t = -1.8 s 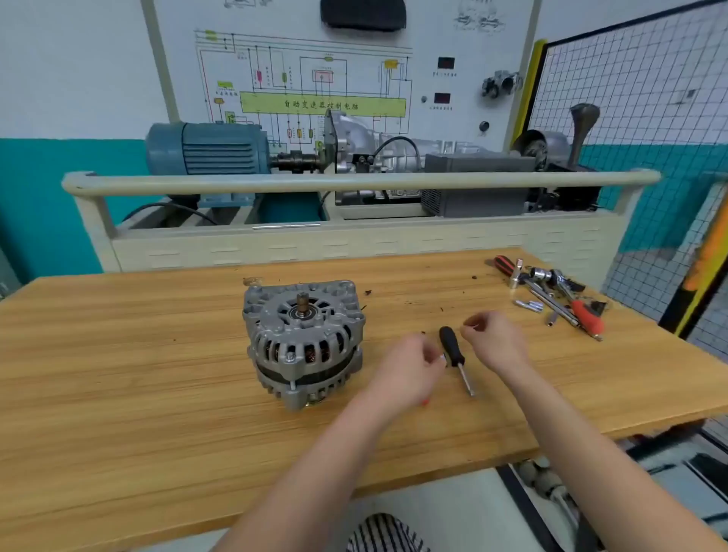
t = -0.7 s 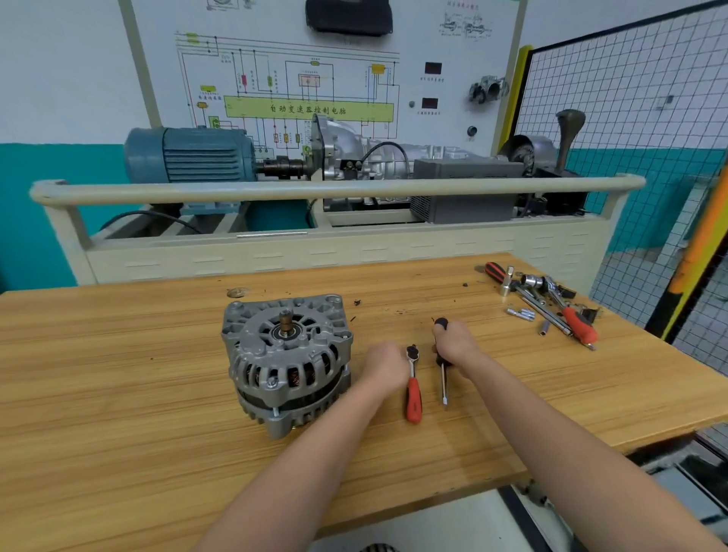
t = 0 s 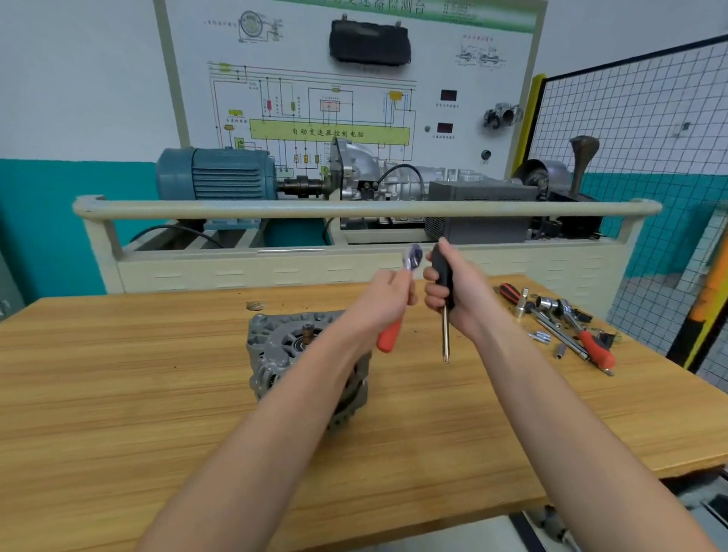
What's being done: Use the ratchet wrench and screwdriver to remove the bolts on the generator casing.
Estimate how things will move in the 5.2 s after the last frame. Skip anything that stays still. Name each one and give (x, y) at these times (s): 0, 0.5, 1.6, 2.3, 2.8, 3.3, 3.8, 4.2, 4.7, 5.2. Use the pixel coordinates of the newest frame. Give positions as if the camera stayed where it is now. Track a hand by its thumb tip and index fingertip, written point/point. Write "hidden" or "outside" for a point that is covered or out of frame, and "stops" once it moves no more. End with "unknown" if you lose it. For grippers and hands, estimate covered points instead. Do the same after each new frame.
red-handled ratchet wrench: (398, 305) (257, 288) (209, 287) (202, 294) (257, 223) (319, 124) (341, 114) (335, 119) (361, 146) (343, 133)
black-handled socket screwdriver: (445, 303) (356, 277) (310, 247) (310, 258) (347, 272) (343, 238) (352, 230) (349, 234) (355, 241) (344, 236)
small chrome socket: hidden hidden hidden hidden hidden (288, 278) (316, 293) stops
left hand: (407, 270)/(413, 290) (318, 230)/(299, 277) (278, 216)/(260, 272) (289, 226)/(266, 273) (236, 224)/(243, 228) (300, 293)/(302, 266) (323, 310)/(325, 286) (323, 304)/(308, 283) (328, 298)/(326, 287) (336, 294)/(308, 315)
right hand: (434, 242)/(426, 259) (323, 226)/(323, 231) (295, 259)/(285, 230) (295, 262)/(284, 257) (318, 200)/(314, 196) (385, 147)/(374, 169) (401, 139)/(390, 163) (396, 141)/(388, 165) (405, 161)/(404, 177) (390, 150)/(390, 162)

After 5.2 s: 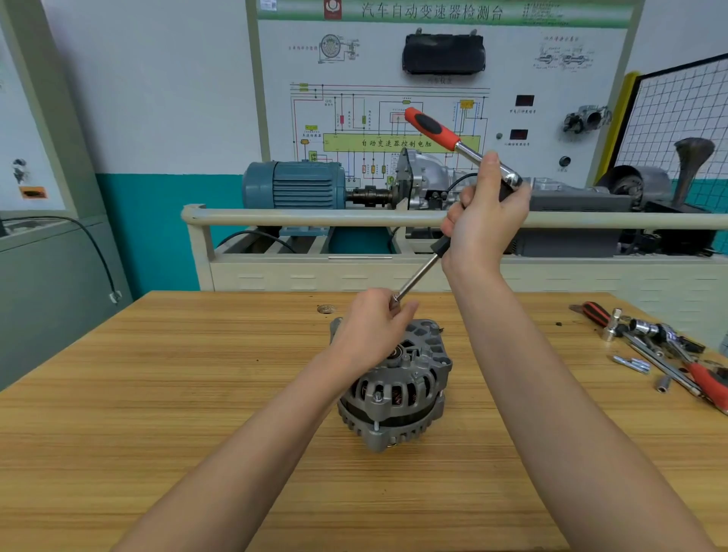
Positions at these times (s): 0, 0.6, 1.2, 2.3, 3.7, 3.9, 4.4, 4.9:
red-handled ratchet wrench: (458, 146) (458, 152) (427, 170) (467, 243) (454, 245) (451, 243) (449, 240) (439, 237)
black-handled socket screwdriver: (442, 246) (445, 255) (389, 251) (389, 309) (376, 316) (379, 317) (378, 320) (387, 322)
small chrome socket: (394, 302) (397, 304) (370, 318) (379, 393) (378, 393) (379, 393) stops
left hand: (418, 303)/(392, 321) (434, 308)/(402, 322) (397, 282)/(402, 272) (406, 329)/(390, 334) (410, 260)/(385, 284) (408, 269)/(385, 293) (413, 275)/(383, 292) (441, 280)/(395, 299)
right hand: (487, 159)/(483, 172) (488, 168)/(484, 186) (422, 165)/(390, 171) (425, 212)/(371, 233) (521, 188)/(516, 233) (508, 186)/(513, 236) (501, 188)/(512, 234) (464, 201)/(485, 236)

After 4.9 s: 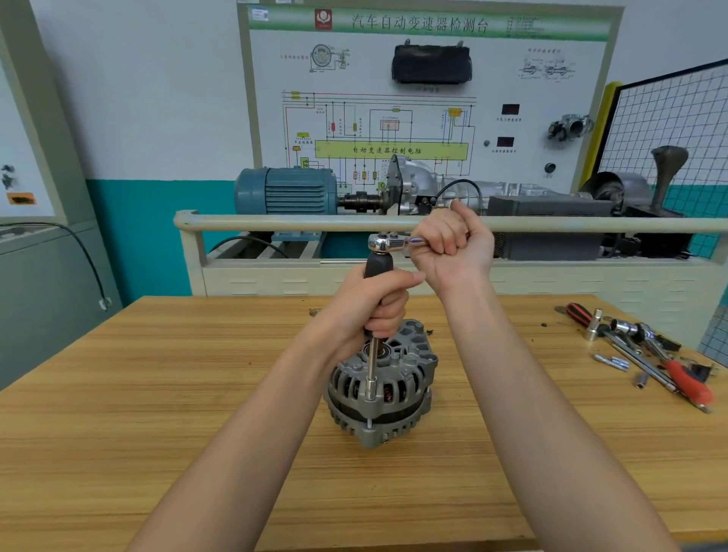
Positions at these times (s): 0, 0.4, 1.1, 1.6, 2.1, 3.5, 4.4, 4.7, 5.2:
red-handled ratchet wrench: (423, 241) (427, 245) (440, 246) (416, 237) (424, 246) (446, 244) (417, 238) (420, 236) (445, 239)
black-handled socket screwdriver: (374, 321) (364, 320) (374, 322) (365, 319) (362, 322) (384, 321) (360, 318) (372, 317) (374, 318)
left hand: (425, 281)/(381, 299) (394, 277)/(372, 298) (375, 259)/(395, 291) (361, 321)/(370, 329) (404, 275)/(374, 280) (382, 302)/(384, 318) (386, 328)/(366, 350) (389, 328)/(373, 347) (421, 272)/(393, 272)
right hand: (446, 207)/(465, 240) (467, 199)/(477, 247) (486, 206)/(496, 252) (450, 201)/(466, 233) (468, 203)/(479, 246) (500, 199)/(498, 236) (417, 198)/(426, 245) (418, 204)/(433, 242) (440, 201)/(452, 239)

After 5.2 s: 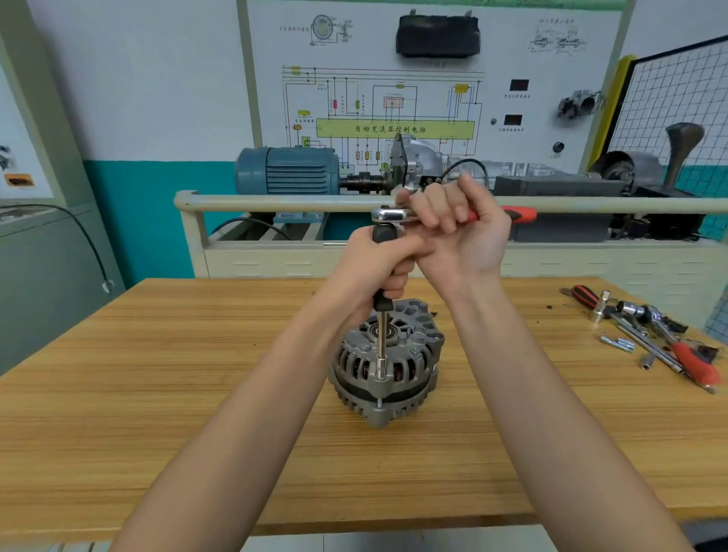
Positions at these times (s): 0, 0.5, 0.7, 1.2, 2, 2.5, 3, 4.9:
red-handled ratchet wrench: (457, 215) (443, 245) (465, 231) (483, 229) (451, 219) (478, 233) (470, 227) (444, 219)
black-handled socket screwdriver: (382, 297) (383, 300) (385, 299) (398, 298) (379, 294) (394, 295) (386, 302) (375, 298)
small chrome socket: (381, 368) (382, 366) (384, 367) (397, 364) (381, 359) (381, 364) (379, 367) (369, 362)
left hand: (430, 250)/(402, 250) (415, 233)/(413, 248) (415, 252)/(398, 260) (382, 285)/(381, 302) (395, 303)/(388, 316) (416, 271)/(417, 273) (366, 281)/(372, 289) (389, 299)/(376, 314)
right hand: (452, 175)/(464, 214) (391, 207)/(411, 261) (454, 188)/(478, 243) (484, 185)/(499, 242) (460, 185)/(477, 232) (422, 195)/(409, 199) (373, 205)/(372, 231) (343, 208)/(367, 244)

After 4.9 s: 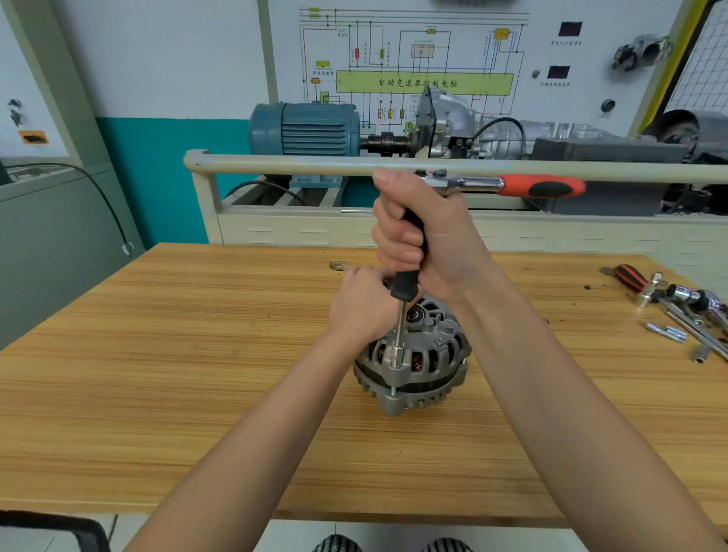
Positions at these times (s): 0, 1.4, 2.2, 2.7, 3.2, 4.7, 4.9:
red-handled ratchet wrench: (500, 184) (577, 214) (561, 204) (535, 194) (483, 188) (593, 228) (561, 227)
black-handled socket screwdriver: (406, 281) (440, 278) (430, 282) (430, 283) (415, 280) (448, 278) (434, 279)
small chrome socket: (396, 356) (424, 360) (417, 360) (414, 358) (402, 359) (422, 355) (422, 357)
left hand: (416, 277)/(400, 293) (415, 277)/(372, 274) (415, 275)/(381, 286) (412, 279)/(386, 298) (417, 279)/(399, 294) (414, 279)/(379, 288) (407, 281)/(376, 289)
right hand: (371, 168)/(399, 214) (423, 171)/(447, 199) (401, 178)/(441, 220) (401, 190)/(440, 223) (369, 197)/(420, 220) (438, 168)/(458, 199) (413, 169)/(423, 188)

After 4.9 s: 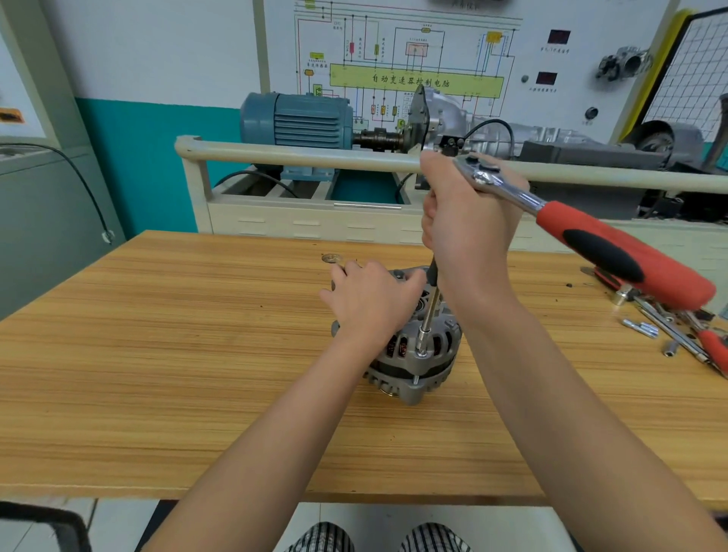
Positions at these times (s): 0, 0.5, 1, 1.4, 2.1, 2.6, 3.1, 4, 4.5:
red-handled ratchet wrench: (557, 220) (564, 212) (567, 209) (541, 185) (487, 170) (548, 206) (561, 209) (514, 181) (545, 210)
black-handled socket screwdriver: (436, 267) (443, 270) (438, 271) (430, 269) (417, 261) (428, 271) (440, 273) (420, 268) (418, 270)
small chrome socket: (422, 341) (424, 346) (424, 345) (422, 342) (409, 338) (419, 345) (430, 345) (408, 342) (405, 342)
left hand: (404, 272)/(372, 280) (414, 268)/(372, 279) (414, 267)/(376, 280) (410, 267)/(379, 281) (418, 265)/(393, 275) (408, 269)/(384, 283) (413, 269)/(370, 276) (421, 267)/(395, 280) (401, 274)/(393, 280)
right hand: (420, 160)/(428, 179) (436, 168)/(452, 188) (412, 173)/(449, 212) (392, 184)/(432, 214) (370, 184)/(425, 200) (400, 178)/(430, 209) (410, 170)/(449, 209) (381, 187)/(429, 209) (391, 167)/(427, 210)

